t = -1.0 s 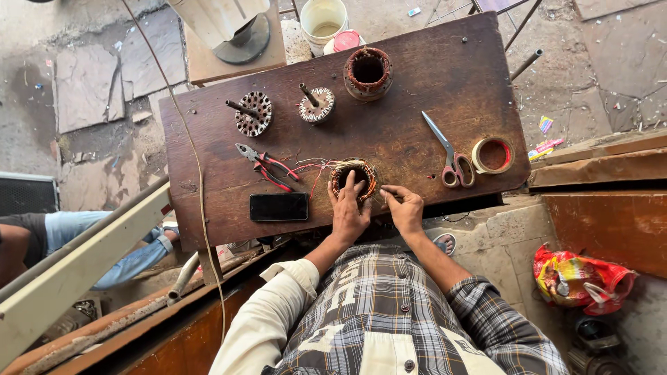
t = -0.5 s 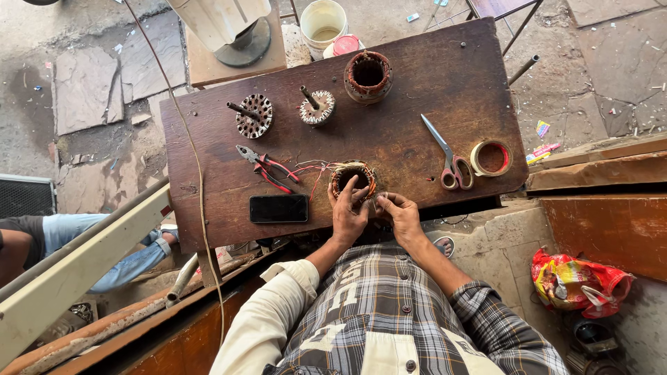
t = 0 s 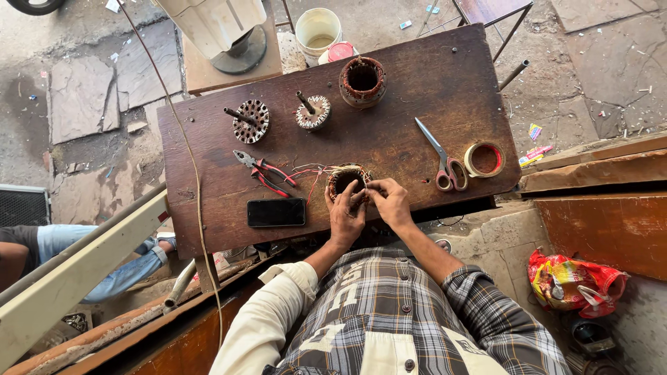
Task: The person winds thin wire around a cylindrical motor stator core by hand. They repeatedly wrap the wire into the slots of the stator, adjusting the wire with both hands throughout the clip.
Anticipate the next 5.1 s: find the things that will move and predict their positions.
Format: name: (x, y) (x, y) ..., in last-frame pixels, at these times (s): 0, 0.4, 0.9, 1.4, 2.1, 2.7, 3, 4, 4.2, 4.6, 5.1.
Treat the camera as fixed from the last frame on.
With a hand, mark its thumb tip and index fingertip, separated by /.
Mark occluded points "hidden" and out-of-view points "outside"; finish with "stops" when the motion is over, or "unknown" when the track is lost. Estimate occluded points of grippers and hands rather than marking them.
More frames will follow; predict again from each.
thin winding wire: (366, 192) (377, 194) (367, 199) (368, 203) (371, 204) (362, 201) (375, 201) (368, 203) stops
left hand: (366, 203)/(355, 178) (364, 206)/(362, 187) (357, 210)/(366, 201) (366, 201)/(362, 193) (364, 208)/(362, 194) (357, 194)/(351, 192) (367, 197)/(359, 195) (358, 206)/(358, 195) (359, 207)/(357, 198) (362, 206)/(358, 196) (345, 218)/(353, 198)
right hand: (366, 188)/(366, 184) (391, 186)/(389, 189) (370, 198)/(376, 188) (371, 199)/(371, 201) (372, 197)/(376, 201) (370, 196)/(373, 197) (380, 196)/(382, 197) (368, 201)/(373, 203) (366, 199)/(375, 203) (364, 200)/(382, 207) (364, 209)/(367, 203)

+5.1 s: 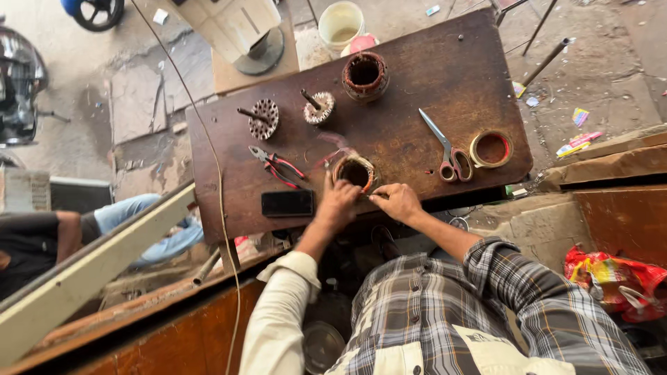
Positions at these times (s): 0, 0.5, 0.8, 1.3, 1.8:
left hand: (353, 206)/(360, 188) (380, 190)/(387, 175) (385, 194)/(388, 184) (362, 203)/(363, 197) (361, 211)/(363, 200)
right hand: (368, 197)/(372, 192) (368, 197)/(370, 199) (380, 201)/(372, 194) (370, 206)/(370, 202) (370, 210)/(372, 203)

